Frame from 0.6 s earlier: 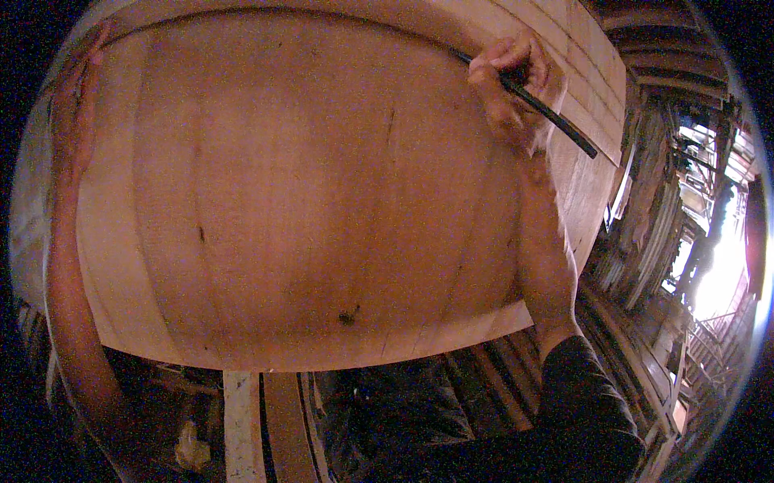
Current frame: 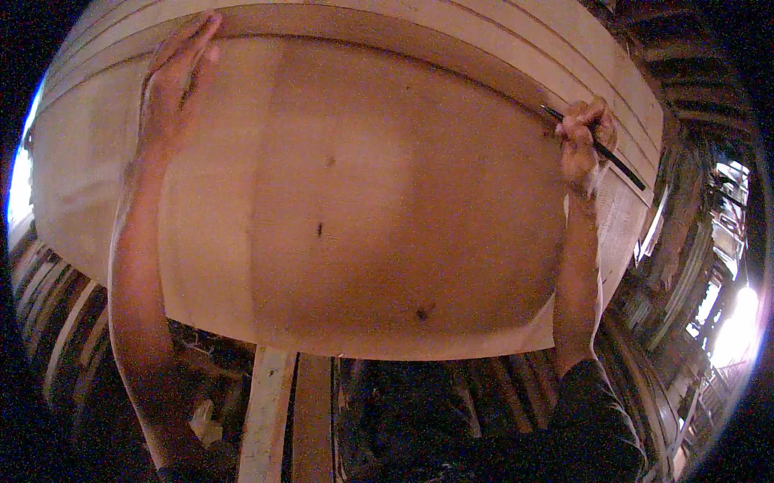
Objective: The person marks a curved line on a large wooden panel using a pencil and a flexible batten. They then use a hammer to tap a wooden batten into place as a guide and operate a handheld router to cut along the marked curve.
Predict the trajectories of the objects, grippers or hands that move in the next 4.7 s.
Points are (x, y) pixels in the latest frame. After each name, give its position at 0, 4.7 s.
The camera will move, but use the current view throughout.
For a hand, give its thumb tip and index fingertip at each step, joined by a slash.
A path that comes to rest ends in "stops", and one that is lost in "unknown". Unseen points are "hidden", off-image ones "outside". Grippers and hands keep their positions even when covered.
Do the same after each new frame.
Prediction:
black pencil: (599, 147) (492, 67)
long flexible wooden batten: (375, 30) (334, 14)
left hand: (200, 47)/(206, 17) (145, 58)/(149, 34)
right hand: (570, 115)/(582, 121) (437, 40)/(459, 42)

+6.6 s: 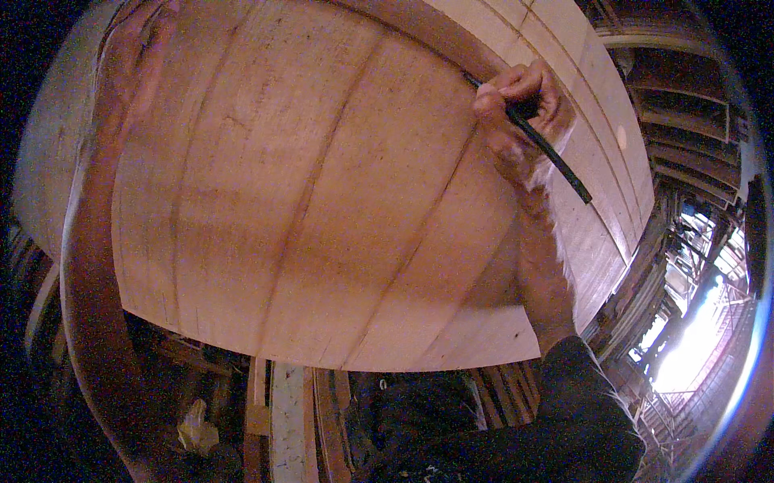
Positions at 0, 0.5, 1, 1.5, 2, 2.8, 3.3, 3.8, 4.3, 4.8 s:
black pencil: (535, 136) (539, 140) (543, 141) (526, 138) (563, 135) (607, 181) (531, 150) (530, 157) stops
long flexible wooden batten: (423, 25) (429, 27) (439, 31) (423, 28) (436, 44) (496, 90) (471, 72) (477, 79) (483, 84) (483, 86)
left hand: (159, 16)/outside (173, 3)/outside outside (183, 20)/outside (222, 16)/outside (258, 21)/outside (276, 33)/outside (280, 36)/outside stops
right hand: (473, 87)/(506, 98) (477, 96)/(506, 91) (485, 89)/(512, 100) (467, 93)/(500, 99) (528, 98)/(541, 111) (590, 154)/(593, 158) (489, 109)/(514, 117) (487, 112)/(508, 121) stops

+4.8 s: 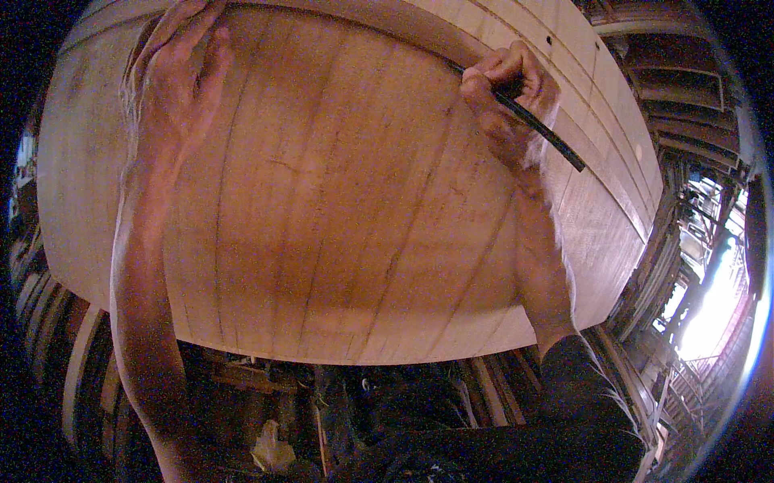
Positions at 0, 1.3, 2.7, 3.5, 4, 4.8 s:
black pencil: (521, 114) (562, 112) (370, 42) (359, 42) (382, 42) (405, 34)
long flexible wooden batten: (447, 40) (447, 43) outside outside outside outside
left hand: (210, 34)/(211, 0) (120, 38)/(120, 12) (110, 49)/(110, 30) (103, 55)/(102, 33) (120, 45)/(122, 19) (114, 57)/(111, 24)
right hand: (462, 69)/(487, 78) (521, 78)/(537, 89) (301, 18)/(334, 15) (289, 20)/(323, 20) (318, 13)/(346, 16) (339, 10)/(366, 13)

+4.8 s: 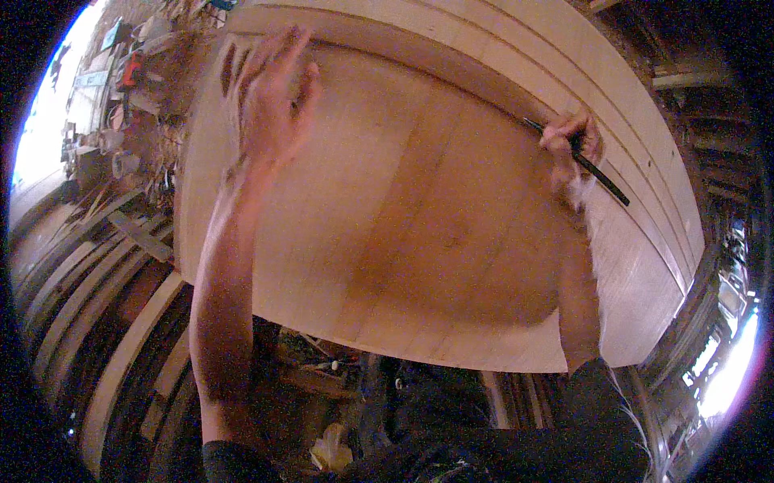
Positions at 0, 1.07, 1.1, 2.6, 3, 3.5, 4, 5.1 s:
black pencil: (585, 164) (522, 126) (520, 124) (521, 118) (519, 118) (523, 121) (527, 124) (632, 201)
long flexible wooden batten: (502, 95) (456, 69) (453, 67) (456, 62) (462, 63) (461, 63) (475, 65) (611, 156)
left hand: (300, 68)/(297, 27) (343, 70)/(337, 37) (341, 69)/(334, 37) (337, 68)/(323, 56) (341, 69)/(327, 54) (338, 69)/(327, 45) (348, 74)/(336, 52) (376, 64)/(368, 17)
right hand: (547, 126)/(559, 132) (460, 99)/(486, 97) (458, 97)/(485, 96) (457, 81)/(480, 91) (458, 93)/(486, 96) (457, 90)/(485, 97) (468, 87)/(495, 97) (632, 170)/(626, 174)

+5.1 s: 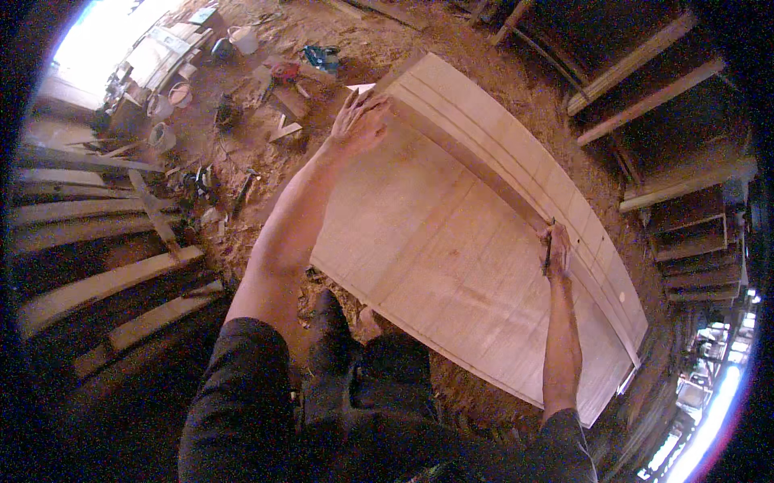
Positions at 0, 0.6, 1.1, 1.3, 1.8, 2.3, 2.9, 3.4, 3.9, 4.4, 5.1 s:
black pencil: (548, 251) (529, 263) (64, 248) (55, 254) (28, 247) (112, 222) (270, 198) (346, 123) (367, 120) hidden hidden
long flexible wooden batten: (522, 208) (382, 189) (58, 298) (38, 311) (44, 269) (68, 285) (109, 363) (129, 342) (165, 307) (165, 307) hidden
left hand: (378, 124)/(383, 98) (184, 254)/(156, 239) (95, 407)/(90, 412) unknown
right hand: (547, 226)/(543, 231) (478, 190)/(464, 163) (49, 240)/(43, 223) (33, 256)/(28, 246) (37, 263)/(40, 253) (84, 256)/(83, 250) (259, 204)/(274, 208) (327, 126)/(339, 129) (351, 126)/(362, 128) (260, 145)/(266, 152) (242, 192)/(246, 185)

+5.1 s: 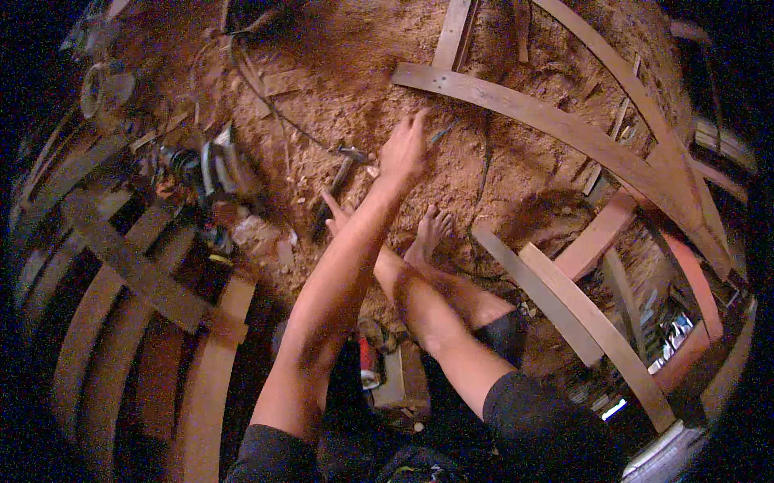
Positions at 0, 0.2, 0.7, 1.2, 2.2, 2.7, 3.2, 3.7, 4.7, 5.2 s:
triangular wooden frame: (562, 126) (551, 126) (580, 143) hidden hidden hidden hidden hidden outside hidden
hammer: (337, 185) (337, 184) (370, 163) (413, 305) outside (597, 481) (605, 462) (616, 454) (659, 401) (649, 432)
left hand: (425, 145)/(422, 109) (483, 103)/(495, 75) (496, 118)/(509, 87) (499, 181)/(461, 86) unknown
right hand: (340, 221)/(346, 198) (345, 215)/(353, 192) (376, 240)/(393, 217) (394, 342)/(428, 325) unknown

